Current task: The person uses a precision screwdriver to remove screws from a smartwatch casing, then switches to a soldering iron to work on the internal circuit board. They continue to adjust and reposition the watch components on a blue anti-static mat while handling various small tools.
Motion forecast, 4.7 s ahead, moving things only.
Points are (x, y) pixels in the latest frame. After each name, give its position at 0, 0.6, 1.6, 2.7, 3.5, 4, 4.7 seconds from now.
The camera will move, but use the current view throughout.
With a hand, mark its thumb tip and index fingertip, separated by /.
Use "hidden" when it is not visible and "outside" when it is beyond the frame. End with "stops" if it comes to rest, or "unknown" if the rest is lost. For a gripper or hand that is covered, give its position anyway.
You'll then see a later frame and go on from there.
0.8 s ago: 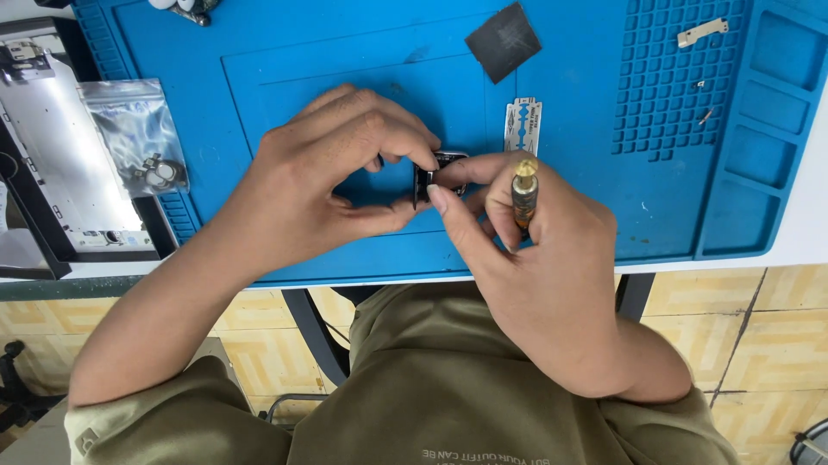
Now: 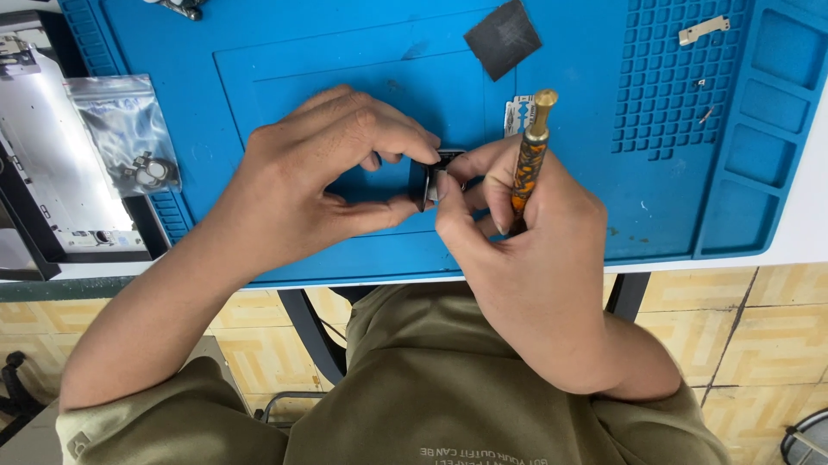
smartwatch with loose screen: (441, 178) (441, 169) (439, 157) (409, 327) hidden hidden (546, 394)
orange patterned precision screwdriver: (525, 183) (525, 208) (533, 196) (680, 306) hidden hidden (666, 305)
small dark watch battery: (435, 185) hidden hidden (515, 260) hidden hidden hidden
left hand: (426, 198)/(431, 156) (424, 195)/(427, 153) (421, 182)/(424, 140) (379, 345)/(386, 281) unknown
right hand: (444, 186)/(501, 219) (448, 182)/(491, 224) (447, 167)/(497, 211) (534, 267)/(630, 323) outside outside (670, 333)/(594, 277)

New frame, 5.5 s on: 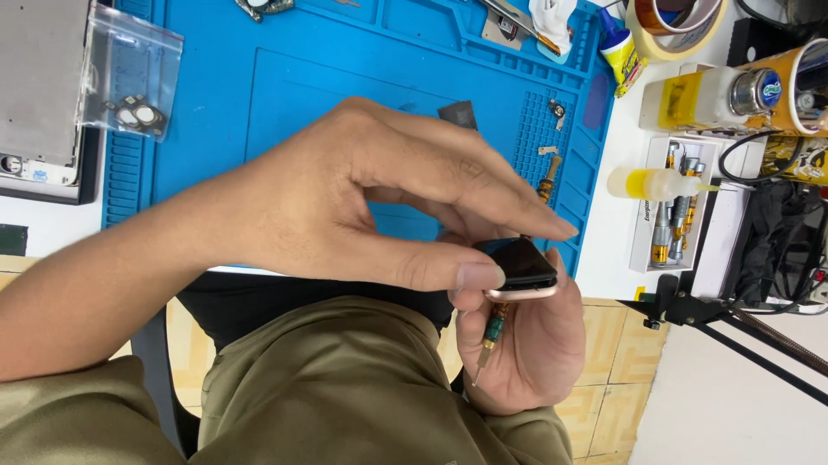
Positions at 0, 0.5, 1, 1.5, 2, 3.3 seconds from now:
smartwatch with loose screen: (516, 269) (464, 296) (467, 297) (465, 312) (447, 315) (455, 320)
orange patterned precision screwdriver: (524, 242) (499, 270) (513, 262) (525, 261) (504, 266) (584, 339)
left hand: (482, 284)/(553, 233) (481, 363)/(563, 298) (491, 378)/(567, 297) (451, 381)/(547, 297) (439, 374)/(518, 320) (413, 371)/(500, 287)
right hand: (553, 263)/(478, 234) (492, 258)/(415, 250) (487, 267)/(436, 230) (497, 280)/(444, 261) (478, 268)/(411, 280) (440, 343)/(528, 385)

